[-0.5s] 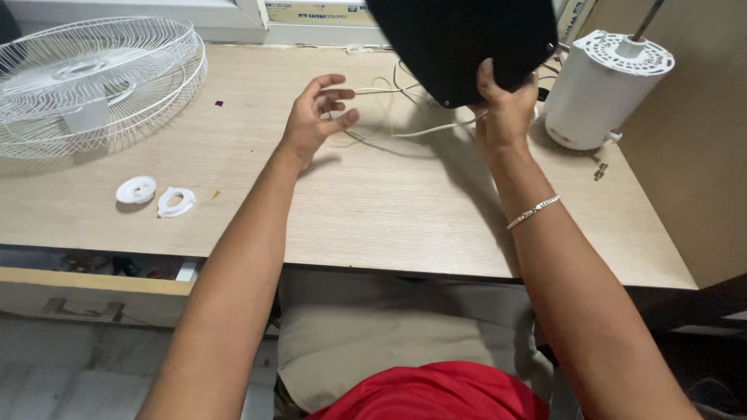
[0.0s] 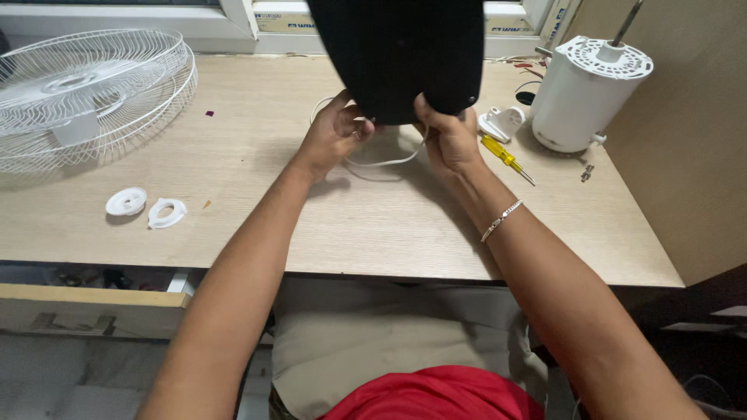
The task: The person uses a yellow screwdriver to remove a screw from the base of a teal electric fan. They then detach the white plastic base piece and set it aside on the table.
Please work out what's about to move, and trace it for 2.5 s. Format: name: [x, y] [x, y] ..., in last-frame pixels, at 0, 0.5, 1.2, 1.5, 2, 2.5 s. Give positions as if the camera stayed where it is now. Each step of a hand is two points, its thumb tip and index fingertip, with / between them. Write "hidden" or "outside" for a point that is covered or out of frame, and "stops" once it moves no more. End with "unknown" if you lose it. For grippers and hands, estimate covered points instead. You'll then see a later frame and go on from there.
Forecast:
teal fan base with black underside: [399, 56] [362, 59] [356, 88] [355, 112] [369, 147] [366, 147]
left hand: [380, 127]/[372, 94] [321, 87]/[311, 69] [304, 74]/[266, 55] [305, 119]/[266, 81] [318, 161]/[275, 115] [298, 156]/[278, 128]
right hand: [415, 102]/[426, 90] [401, 108]/[449, 51] [386, 143]/[419, 89] [388, 161]/[411, 121] [401, 193]/[437, 143] [473, 148]/[496, 128]

